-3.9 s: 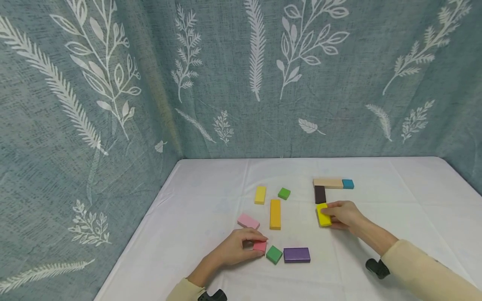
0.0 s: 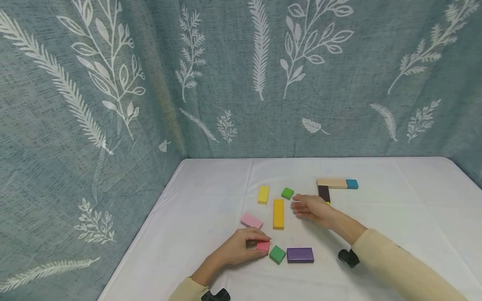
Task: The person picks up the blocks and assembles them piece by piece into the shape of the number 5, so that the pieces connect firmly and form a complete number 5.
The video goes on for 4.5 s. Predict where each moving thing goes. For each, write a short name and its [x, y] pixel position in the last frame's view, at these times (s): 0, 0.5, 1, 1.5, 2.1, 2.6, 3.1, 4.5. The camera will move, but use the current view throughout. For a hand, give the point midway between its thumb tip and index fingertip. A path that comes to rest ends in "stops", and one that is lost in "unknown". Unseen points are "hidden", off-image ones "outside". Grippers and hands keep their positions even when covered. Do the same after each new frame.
long orange block: [279, 214] [279, 214] [272, 216] [270, 217] [270, 218] [269, 218] [271, 216] [302, 198]
right hand: [284, 196] [274, 194] [263, 195] [257, 203] [257, 212] [256, 214] [260, 212] [290, 196]

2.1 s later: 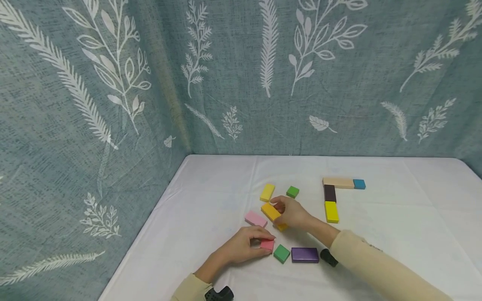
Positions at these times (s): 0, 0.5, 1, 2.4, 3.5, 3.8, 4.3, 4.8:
long orange block: [275, 217] [274, 217] [276, 215] [308, 197] [358, 209] [362, 217] stops
right hand: [261, 210] [260, 212] [264, 210] [296, 195] [340, 207] [342, 215] stops

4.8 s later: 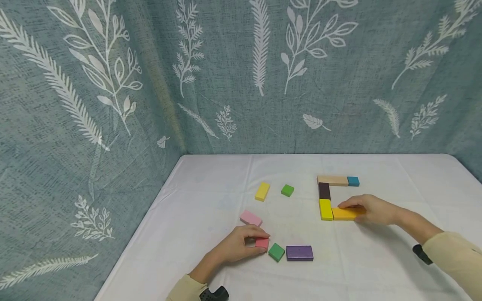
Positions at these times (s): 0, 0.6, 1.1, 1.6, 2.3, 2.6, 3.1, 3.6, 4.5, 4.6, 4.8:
right hand: [333, 212] [331, 210] [327, 201] [320, 192] [301, 184] [295, 184] [287, 185] [282, 186] [274, 188] stops

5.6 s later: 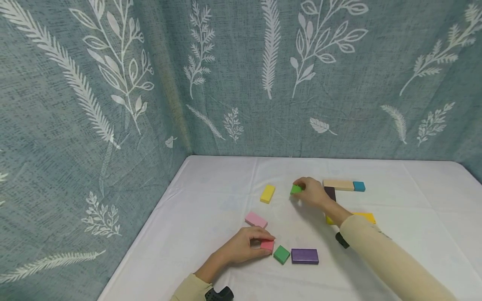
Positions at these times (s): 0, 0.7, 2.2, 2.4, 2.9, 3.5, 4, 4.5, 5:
small light green block: [296, 191] [309, 192] [362, 197] [368, 198] [381, 204] [383, 216] stops
right hand: [282, 188] [295, 190] [344, 196] [349, 197] [361, 204] [364, 215] stops

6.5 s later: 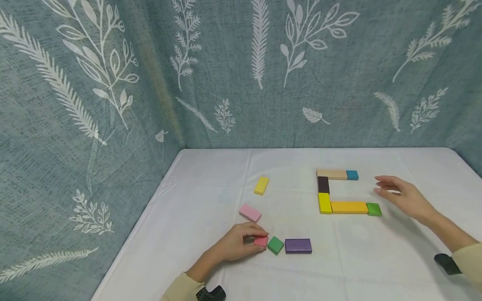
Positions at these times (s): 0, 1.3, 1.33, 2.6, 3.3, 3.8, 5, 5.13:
light pink rectangular block: [250, 212] [250, 212] [250, 212] [250, 212] [249, 212] [256, 212] [270, 209] [273, 208]
right hand: [361, 182] [294, 190] [292, 190] [249, 200] [237, 208] [244, 207] [258, 208] [261, 207]

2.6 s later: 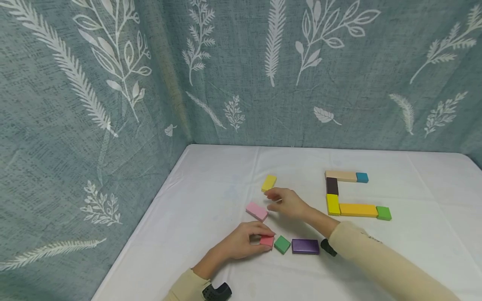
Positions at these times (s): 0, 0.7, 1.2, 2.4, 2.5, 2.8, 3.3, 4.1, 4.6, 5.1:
light pink rectangular block: [258, 211] [257, 211] [263, 211] [278, 209] [281, 208] [286, 206] [302, 202] [330, 200] [350, 206] [370, 213]
right hand: [257, 199] [244, 206] [251, 205] [266, 207] [269, 206] [274, 203] [288, 198] [316, 193] [337, 198] [355, 204]

